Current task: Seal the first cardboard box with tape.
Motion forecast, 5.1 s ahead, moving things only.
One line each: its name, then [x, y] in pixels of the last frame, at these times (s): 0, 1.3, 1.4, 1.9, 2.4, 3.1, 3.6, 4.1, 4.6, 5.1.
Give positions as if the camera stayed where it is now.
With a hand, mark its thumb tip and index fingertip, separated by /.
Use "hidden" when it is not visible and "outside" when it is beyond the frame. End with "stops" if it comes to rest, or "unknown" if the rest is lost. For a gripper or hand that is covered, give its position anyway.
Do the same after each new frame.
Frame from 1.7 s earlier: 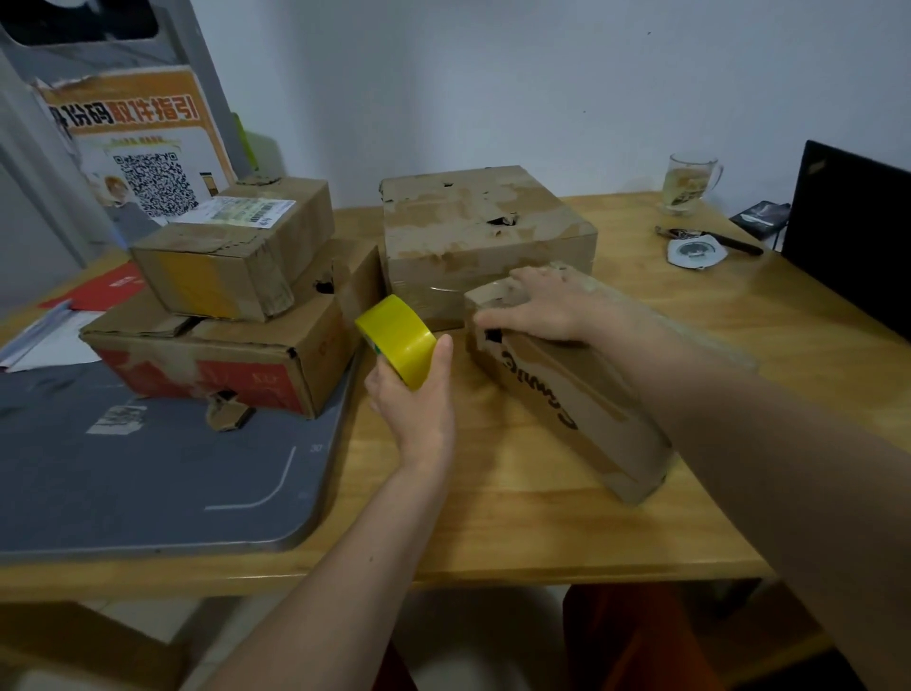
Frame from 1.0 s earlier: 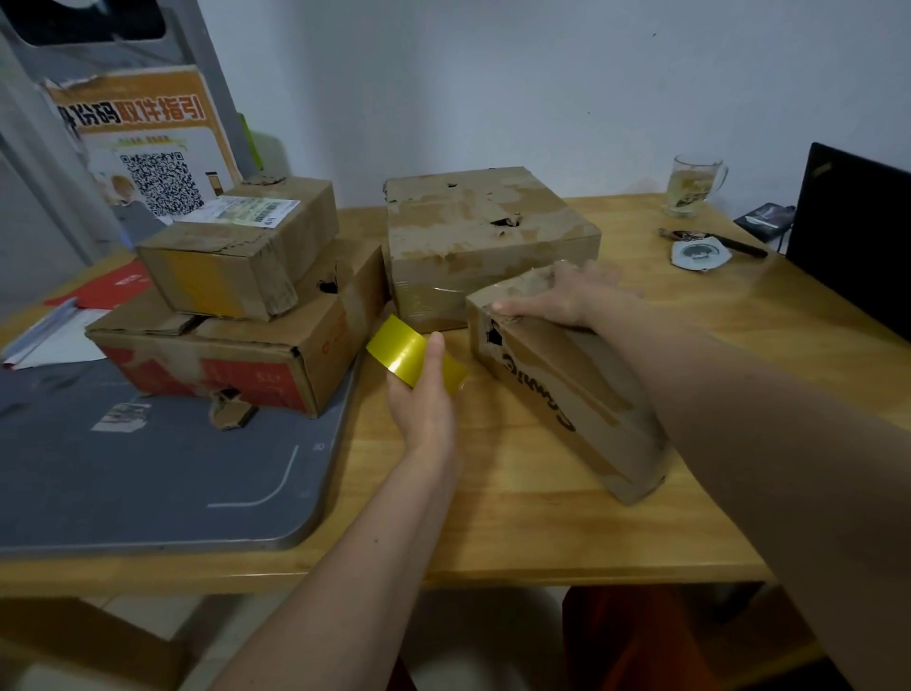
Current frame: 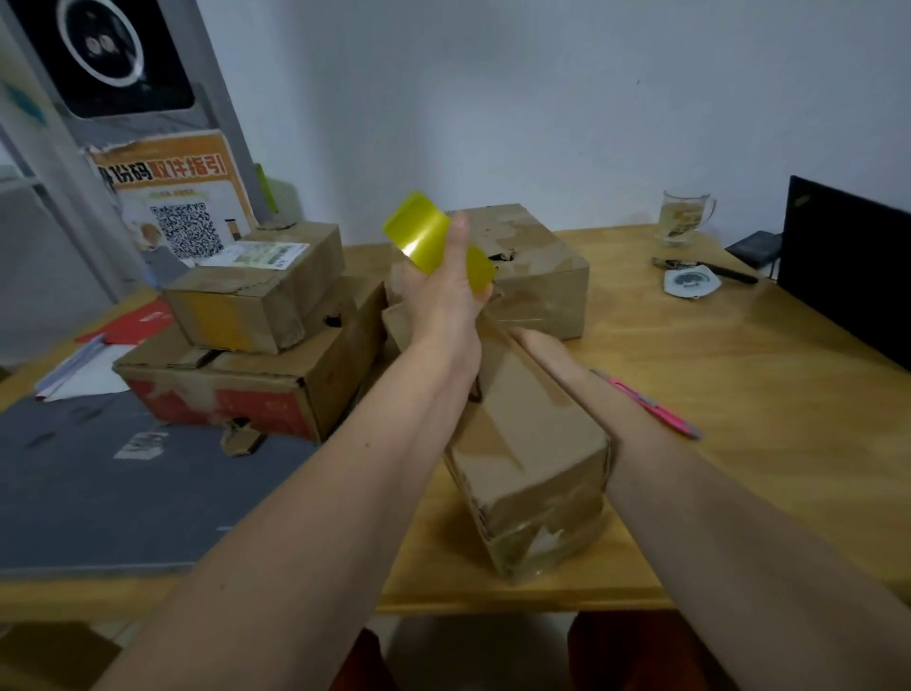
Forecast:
yellow tape roll: [434, 242] [375, 248] [376, 247] [377, 245] [381, 245] [379, 246] [503, 178] [506, 188] [555, 195] [537, 205]
left hand: [461, 217]/[451, 229] [420, 235]/[405, 247] [423, 236]/[406, 249] [424, 238]/[410, 250] [429, 237]/[412, 252] [414, 232]/[403, 239] [470, 230]/[473, 222] [490, 283]/[492, 283] [487, 294]/[487, 279] [524, 295]/[522, 293]
right hand: [514, 329]/[502, 338] [444, 314]/[466, 332] [448, 309]/[461, 322] [500, 271]/[496, 281] [473, 302]/[474, 302] [461, 284]/[479, 298] [493, 180]/[490, 172] [499, 182]/[505, 170] [531, 204]/[535, 197] [514, 211]/[523, 217]

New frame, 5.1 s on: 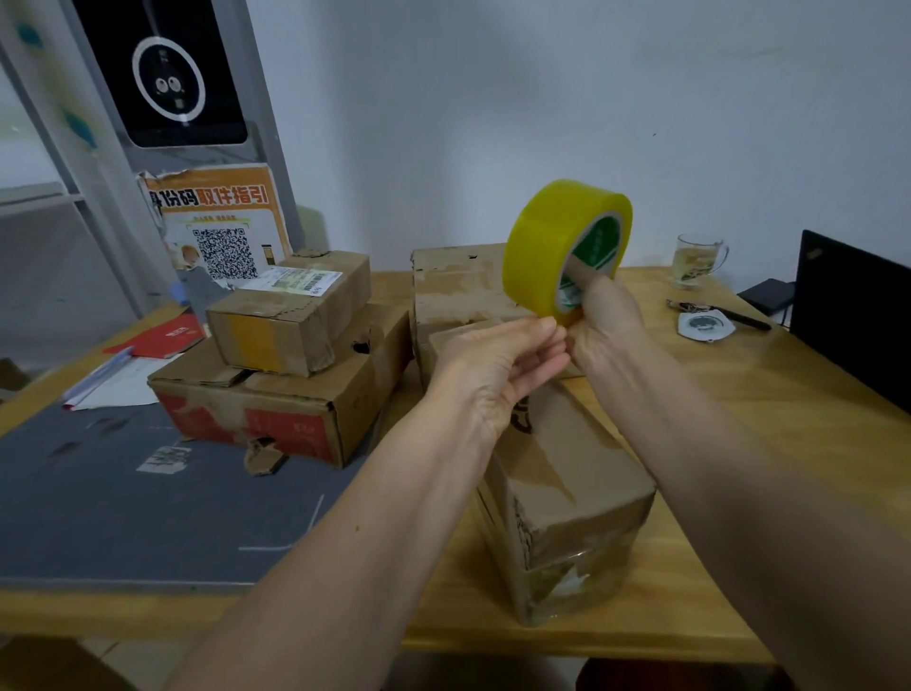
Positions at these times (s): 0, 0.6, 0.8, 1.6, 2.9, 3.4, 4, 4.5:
yellow tape roll: [567, 251] [568, 268] [574, 268] [510, 288] [491, 296] [495, 310] [500, 324] [485, 294]
left hand: [556, 336]/[554, 334] [527, 341]/[534, 324] [525, 329]/[522, 320] [536, 308]/[527, 277] [533, 328]/[495, 316] [489, 352]/[499, 289] [546, 322]/[486, 293] [556, 292]/[438, 236]
right hand: [545, 256]/[551, 261] [550, 269]/[556, 269] [558, 268]/[564, 267] [531, 287]/[531, 242] [573, 250]/[573, 251] [545, 272]/[550, 259] [541, 294]/[514, 289] [545, 292]/[525, 278]

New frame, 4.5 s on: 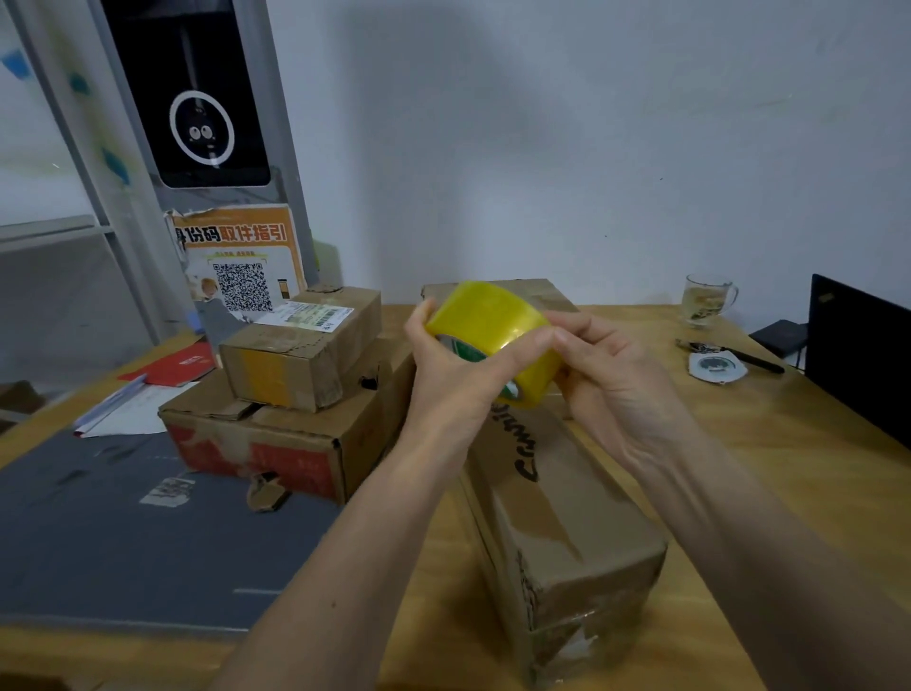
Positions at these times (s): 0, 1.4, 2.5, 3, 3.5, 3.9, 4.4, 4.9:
yellow tape roll: [492, 339] [497, 344] [504, 344] [494, 350] [494, 354] [472, 343] [472, 345] [436, 348]
left hand: [563, 342]/[448, 280] [544, 407]/[479, 290] [549, 406]/[483, 291] [545, 404]/[482, 298] [544, 405]/[479, 302] [527, 368]/[425, 293] [535, 386]/[432, 295] [505, 361]/[387, 305]
right hand: [552, 339]/[532, 323] [527, 363]/[486, 364] [524, 327]/[518, 368] [518, 343]/[527, 377] [532, 355]/[514, 374] [507, 347]/[515, 338] [524, 349]/[527, 366] [552, 315]/[565, 325]

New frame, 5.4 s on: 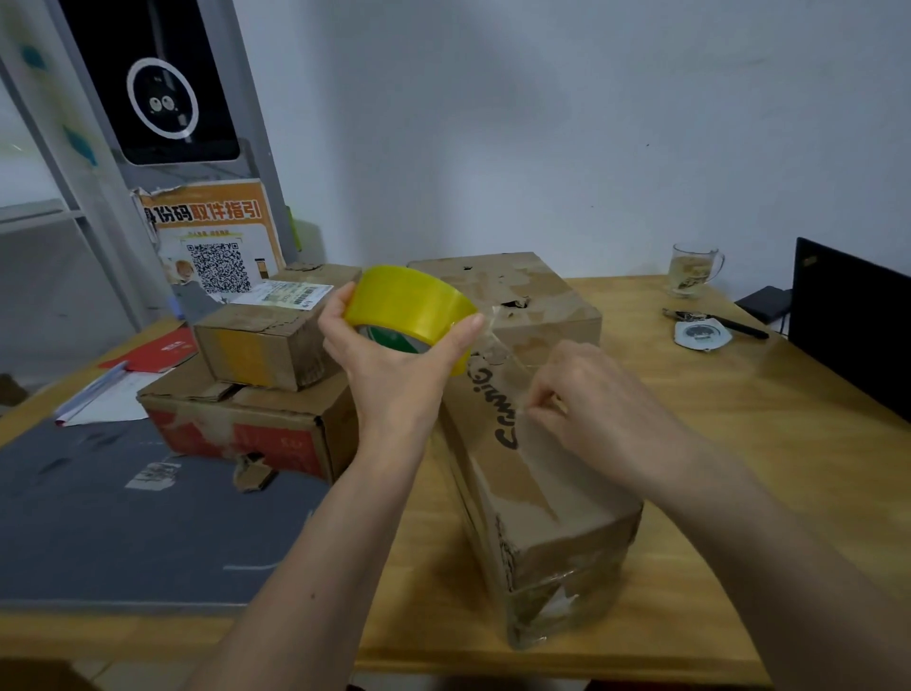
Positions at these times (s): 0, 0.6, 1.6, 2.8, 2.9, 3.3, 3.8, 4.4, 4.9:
yellow tape roll: [410, 316] [434, 316] [459, 322] [468, 325] [464, 322] [472, 323] [440, 317] [444, 331] [415, 308]
left hand: [479, 319]/[359, 278] [510, 333]/[382, 273] [538, 359]/[431, 269] [541, 371]/[453, 272] [536, 372]/[449, 270] [548, 373]/[454, 268] [517, 337]/[398, 273] [451, 299]/[443, 289] [380, 261]/[414, 272]
right hand: [523, 404]/[523, 413] [526, 290]/[515, 313] [481, 333]/[473, 310] [490, 337]/[484, 309] [501, 332]/[483, 305] [501, 317]/[476, 315] [490, 359]/[483, 359] [470, 323]/[464, 344] [541, 288]/[520, 306]

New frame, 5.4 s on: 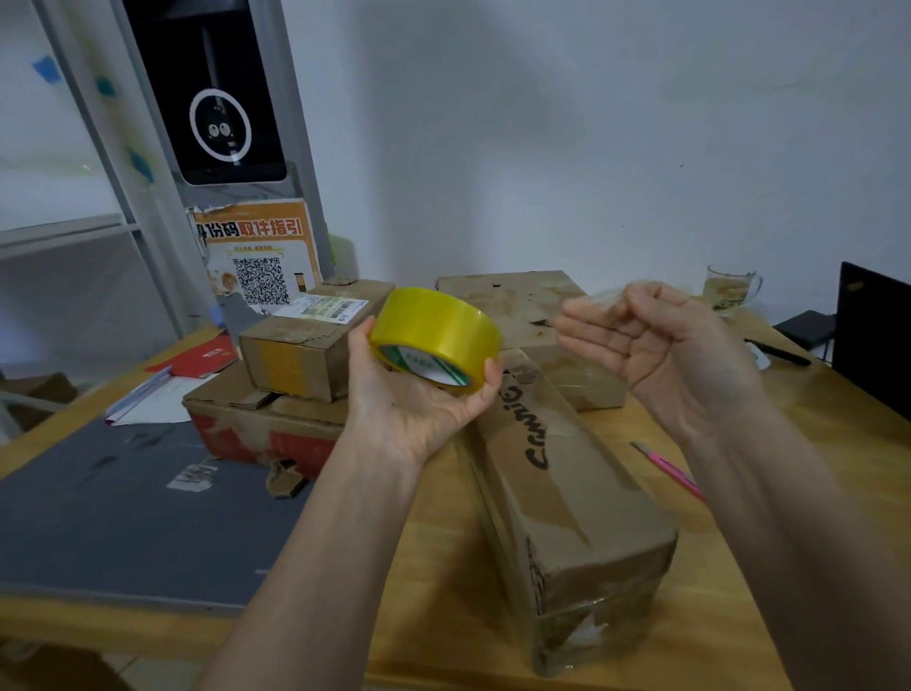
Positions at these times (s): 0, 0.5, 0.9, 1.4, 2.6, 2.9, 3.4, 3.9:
yellow tape roll: [434, 339] [419, 341] [421, 337] [446, 336] [442, 332] [437, 339] [504, 349] [541, 349]
left hand: [385, 308]/[458, 323] [372, 321]/[455, 333] [354, 289]/[442, 302] [384, 280]/[460, 316] [417, 268]/[458, 309] [400, 285]/[472, 323] [455, 288]/[424, 269] [542, 327]/[543, 255]
right hand: [619, 295]/[614, 313] [657, 271]/[652, 289] [630, 281]/[623, 283] [484, 354]/[512, 351] [522, 360]/[547, 368] [547, 354]/[554, 364] [560, 280]/[564, 295] [580, 263]/[571, 284]

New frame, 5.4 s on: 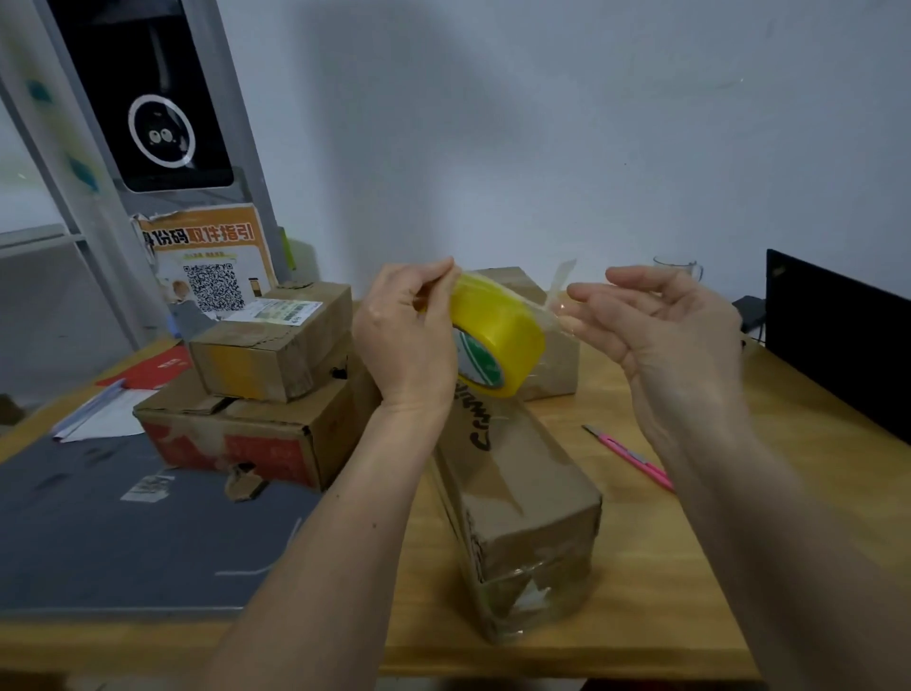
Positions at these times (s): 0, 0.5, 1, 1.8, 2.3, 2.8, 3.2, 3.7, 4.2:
yellow tape roll: [492, 336] [569, 352] [581, 463] [551, 483] [572, 489] [576, 490] [562, 488] [570, 488] [573, 487]
long cardboard box with black lettering: [507, 477] [507, 490] [409, 435] stops
pink utility knife: [633, 459] [633, 459] [632, 470] [646, 435] [613, 441] [639, 428] [676, 439] [637, 454] [625, 481]
left hand: [448, 270]/[446, 261] [548, 257]/[553, 249] [573, 389]/[584, 387] [563, 403]/[524, 359] [607, 417]/[512, 348] [618, 431]/[501, 342] [583, 431]/[552, 414] [591, 402]/[541, 384] [605, 411]/[542, 373]
right hand: [583, 301]/[604, 279] [523, 574]/[538, 436] [639, 499]/[629, 482] [655, 443]/[653, 446] [604, 437]/[605, 428] [638, 433]/[636, 424] [644, 431]/[647, 454] [628, 448]/[608, 451] [651, 460]/[627, 445]

